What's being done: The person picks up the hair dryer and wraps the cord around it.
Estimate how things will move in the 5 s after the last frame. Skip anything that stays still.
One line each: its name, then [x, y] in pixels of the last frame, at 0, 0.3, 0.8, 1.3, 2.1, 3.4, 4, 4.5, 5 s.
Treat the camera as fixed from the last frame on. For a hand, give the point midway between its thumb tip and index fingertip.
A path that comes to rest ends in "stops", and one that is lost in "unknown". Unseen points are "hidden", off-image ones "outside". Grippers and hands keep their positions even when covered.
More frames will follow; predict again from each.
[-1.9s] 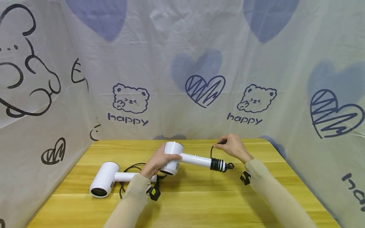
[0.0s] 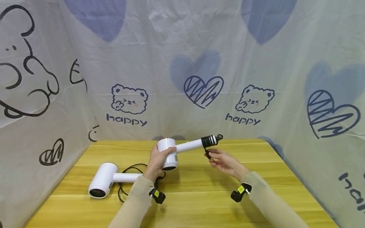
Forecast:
white hair dryer with black cord: [182, 148] [184, 150] [188, 158] [187, 159] [185, 158] [183, 156] stops
left hand: [169, 143] [172, 144] [177, 147] [177, 149] [174, 148] [168, 147] [156, 150] [143, 158] [125, 161]
right hand: [205, 151] [208, 152] [205, 153] [199, 156] [195, 157] [203, 153] [218, 154] [220, 156] [220, 159]

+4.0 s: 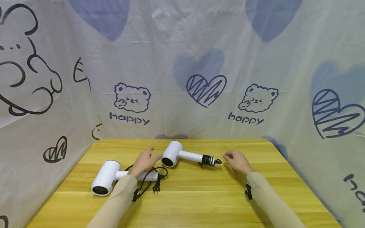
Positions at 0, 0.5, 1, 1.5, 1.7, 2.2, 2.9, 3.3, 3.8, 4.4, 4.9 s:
white hair dryer with black cord: [121, 175] [121, 175] [121, 175] [121, 176] [123, 177] [135, 175] [152, 158] [162, 150] [168, 148] [171, 155] [169, 150]
left hand: [158, 149] [145, 157] [128, 159] [115, 162] [116, 164] [127, 166] [140, 149] [150, 145] [157, 144] stops
right hand: [220, 153] [222, 156] [222, 159] [218, 158] [218, 158] [213, 156] [195, 160] [196, 147] [198, 151] [201, 143] [202, 150]

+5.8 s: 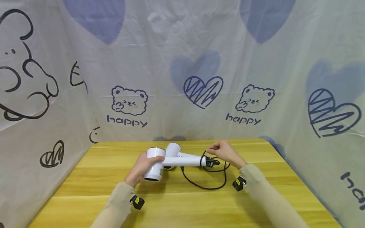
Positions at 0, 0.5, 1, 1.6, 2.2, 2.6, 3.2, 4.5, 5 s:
white hair dryer with black cord: [169, 161] [169, 156] [170, 153] [168, 152] [172, 157] [174, 155] [173, 150] [168, 147] [171, 147]
left hand: [161, 153] [159, 151] [157, 149] [159, 149] [164, 151] [162, 147] [161, 144] [159, 146] [163, 147]
right hand: [205, 149] [201, 144] [200, 148] [202, 155] [208, 149] [204, 144] [201, 140] [201, 147] [207, 144]

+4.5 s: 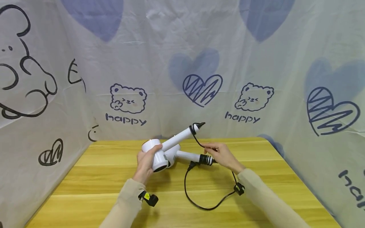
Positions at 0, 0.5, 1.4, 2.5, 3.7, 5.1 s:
white hair dryer with black cord: [167, 145] [170, 145] [173, 155] [169, 147] [167, 144] [176, 156]
left hand: [158, 144] [162, 145] [162, 148] [156, 142] [159, 143] [166, 149]
right hand: [200, 145] [206, 143] [204, 137] [198, 141] [203, 144] [205, 141]

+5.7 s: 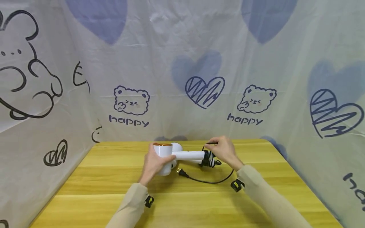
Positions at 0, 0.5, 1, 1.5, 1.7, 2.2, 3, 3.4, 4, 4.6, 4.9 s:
white hair dryer with black cord: [178, 156] [176, 150] [174, 148] [173, 148] [173, 149] [171, 147] [177, 150] [180, 155] [181, 159] [178, 151] [176, 146]
left hand: [166, 147] [163, 143] [161, 144] [160, 145] [160, 146] [161, 147] [169, 148] [172, 151] [169, 151] [165, 144] [162, 142]
right hand: [202, 144] [202, 143] [202, 143] [201, 146] [200, 146] [202, 146] [208, 147] [214, 143] [207, 143] [204, 144] [203, 145]

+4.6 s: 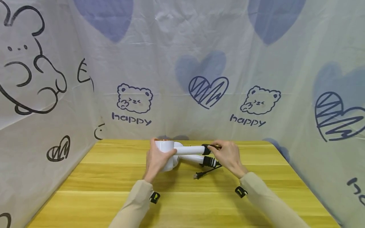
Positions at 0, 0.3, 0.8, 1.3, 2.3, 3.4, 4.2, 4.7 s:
white hair dryer with black cord: [180, 151] [178, 145] [170, 142] [172, 144] [183, 160] [178, 152] [176, 147] [173, 144]
left hand: [167, 143] [164, 140] [158, 140] [164, 144] [173, 152] [165, 145] [162, 143] [161, 143]
right hand: [206, 144] [205, 145] [206, 148] [212, 151] [214, 144] [208, 143] [200, 149] [202, 149]

